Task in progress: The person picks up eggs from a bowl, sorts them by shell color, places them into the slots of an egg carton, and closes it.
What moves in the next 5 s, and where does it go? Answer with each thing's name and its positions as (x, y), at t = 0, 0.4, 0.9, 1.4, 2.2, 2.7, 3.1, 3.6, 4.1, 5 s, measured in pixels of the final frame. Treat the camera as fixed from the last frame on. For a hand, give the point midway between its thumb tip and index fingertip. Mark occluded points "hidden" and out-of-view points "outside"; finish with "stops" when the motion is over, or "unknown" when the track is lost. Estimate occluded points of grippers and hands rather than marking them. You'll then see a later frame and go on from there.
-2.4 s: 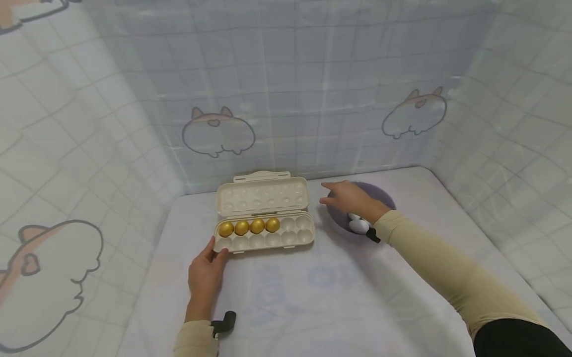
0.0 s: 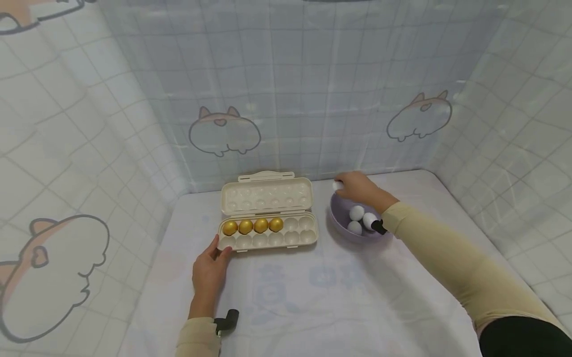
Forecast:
white egg: (338, 185) (308, 189) (276, 199) (248, 215) (230, 239) stops
right hand: (329, 186) (299, 190) (266, 202) (237, 219) (220, 241) (215, 241) (214, 242) (215, 240) (225, 234) (296, 195)

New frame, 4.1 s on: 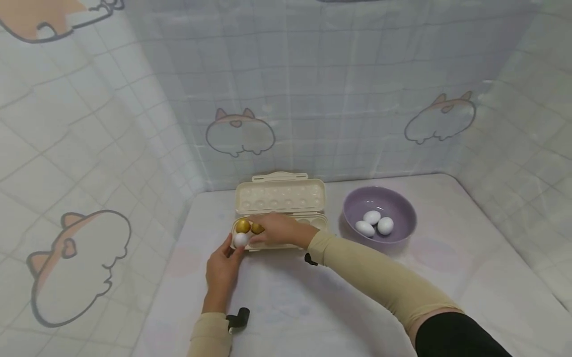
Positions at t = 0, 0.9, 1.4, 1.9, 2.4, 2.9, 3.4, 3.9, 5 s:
white egg: (372, 217) (372, 217) (372, 217) (372, 217) (369, 218) (367, 219) (366, 206) (350, 195) (284, 212)
right hand: (239, 233) (310, 197) (351, 198) (368, 207) (361, 218) (360, 221) (359, 206) (340, 196) (276, 216)

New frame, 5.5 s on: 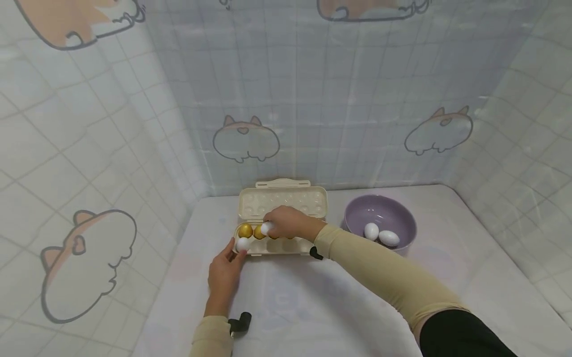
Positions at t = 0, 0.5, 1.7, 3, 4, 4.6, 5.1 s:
white egg: (266, 228) (256, 240) stops
white egg: (389, 238) (389, 238) (389, 238) (389, 238) (387, 236) (384, 237) (367, 209)
right hand: (259, 232) (248, 241) (251, 244) (354, 209) (369, 240) (371, 237) (355, 210)

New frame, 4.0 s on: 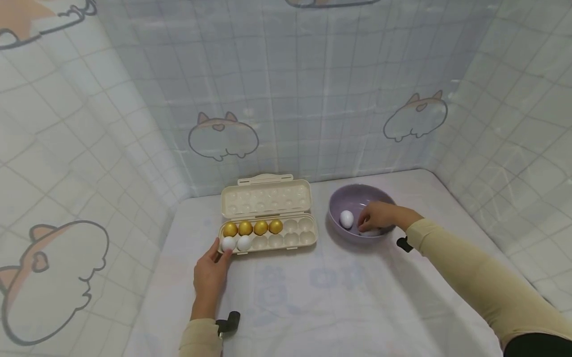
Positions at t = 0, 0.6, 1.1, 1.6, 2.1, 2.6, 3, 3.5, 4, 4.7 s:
white egg: (369, 228) (367, 228) (349, 201) (311, 197) (283, 208) (260, 224) (254, 237) (257, 242) stops
right hand: (354, 231) (356, 228) (339, 202) (300, 199) (272, 210) (247, 228) (242, 242) (245, 242) (251, 240) (293, 204)

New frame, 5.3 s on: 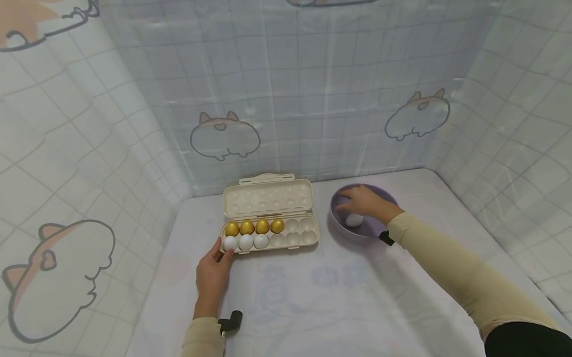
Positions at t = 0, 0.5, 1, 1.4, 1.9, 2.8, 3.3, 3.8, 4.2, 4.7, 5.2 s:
white egg: (354, 219) (353, 221) (357, 226) (359, 227) (354, 212) (303, 205) (282, 219) (276, 234) (275, 240) stops
right hand: (332, 202) (342, 221) (347, 228) (350, 230) (348, 215) (293, 207) (271, 222) (264, 236) (263, 242) (275, 205) (295, 182)

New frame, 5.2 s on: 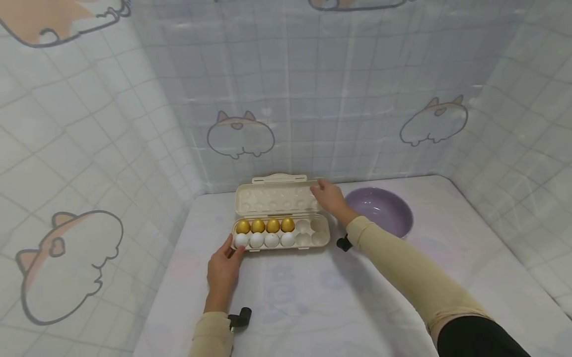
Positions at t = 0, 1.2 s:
beige egg carton with hinged lid: (281, 215) (278, 231)
right hand: (307, 182) (284, 223)

